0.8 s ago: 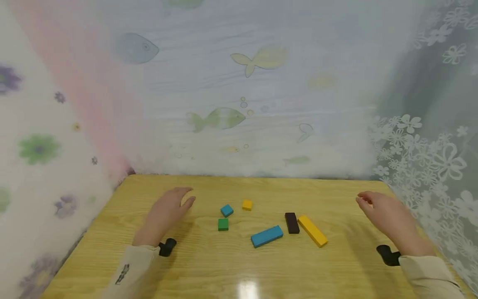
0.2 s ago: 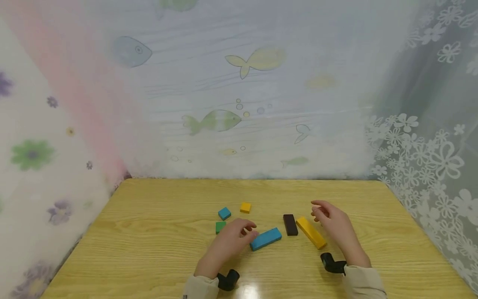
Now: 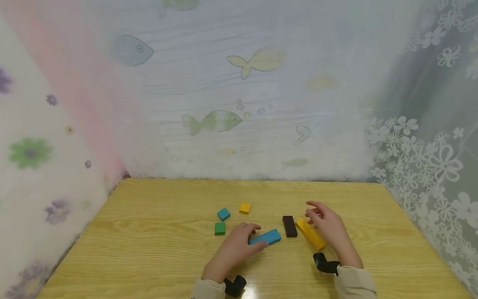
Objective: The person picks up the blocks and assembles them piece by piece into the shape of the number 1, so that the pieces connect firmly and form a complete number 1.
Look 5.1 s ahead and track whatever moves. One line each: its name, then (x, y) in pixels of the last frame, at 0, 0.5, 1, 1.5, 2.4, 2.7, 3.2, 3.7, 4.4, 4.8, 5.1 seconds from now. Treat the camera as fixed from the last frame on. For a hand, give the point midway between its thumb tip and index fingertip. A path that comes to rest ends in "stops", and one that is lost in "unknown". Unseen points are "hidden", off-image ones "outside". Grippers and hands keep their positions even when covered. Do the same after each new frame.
long blue block: (265, 239) (265, 241) (263, 247) (263, 248) (265, 252) (265, 257) (264, 260) (265, 263) (267, 271) stops
dark brown block: (290, 226) (290, 226) (287, 225) (284, 225) (281, 224) (277, 229) (269, 240) (268, 244) (268, 250) stops
left hand: (262, 235) (263, 242) (258, 246) (261, 245) (261, 252) (260, 257) (258, 260) (259, 264) (260, 270) (261, 273) (261, 274)
right hand: (303, 206) (290, 209) (282, 221) (279, 221) (276, 218) (271, 223) (263, 236) (261, 241) (263, 245) stops

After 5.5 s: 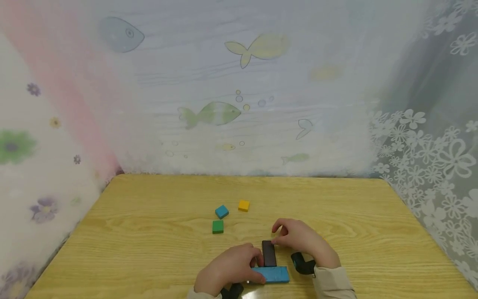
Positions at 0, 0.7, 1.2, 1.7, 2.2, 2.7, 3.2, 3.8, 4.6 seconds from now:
long yellow block: (313, 239) (313, 239) (305, 240) (303, 243) (295, 243) (291, 241) (288, 234) (286, 229) (281, 223)
right hand: (269, 237) (290, 221) (294, 233) (295, 229) (290, 229) (282, 229) (282, 223) (281, 217) (280, 211)

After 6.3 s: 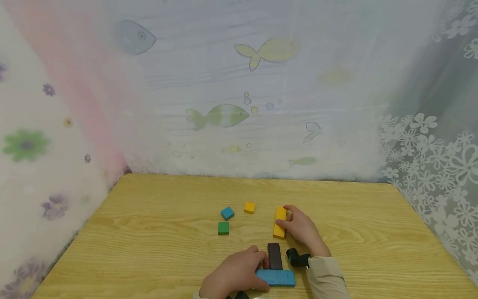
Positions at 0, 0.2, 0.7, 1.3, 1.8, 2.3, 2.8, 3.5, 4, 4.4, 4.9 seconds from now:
long yellow block: (280, 223) (276, 224) (274, 227) (273, 227) stops
right hand: (278, 213) (274, 213) (270, 219) (269, 223) stops

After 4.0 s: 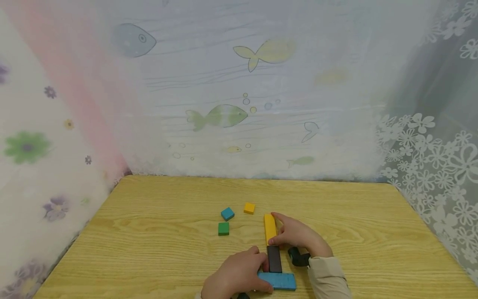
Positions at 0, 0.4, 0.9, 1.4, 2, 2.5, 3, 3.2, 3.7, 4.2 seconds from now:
right hand: (267, 225) (267, 226) (267, 225) (269, 219) (261, 206) (251, 205) (248, 207) (244, 208) (246, 207) (255, 203)

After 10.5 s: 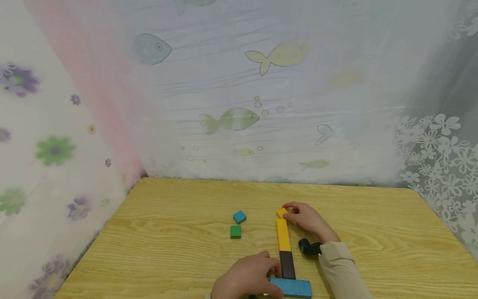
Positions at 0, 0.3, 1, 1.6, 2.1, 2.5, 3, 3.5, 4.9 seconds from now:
left hand: (279, 287) (278, 288) (279, 287) (279, 286) (278, 272) (262, 255) (232, 228) (231, 227) (242, 237)

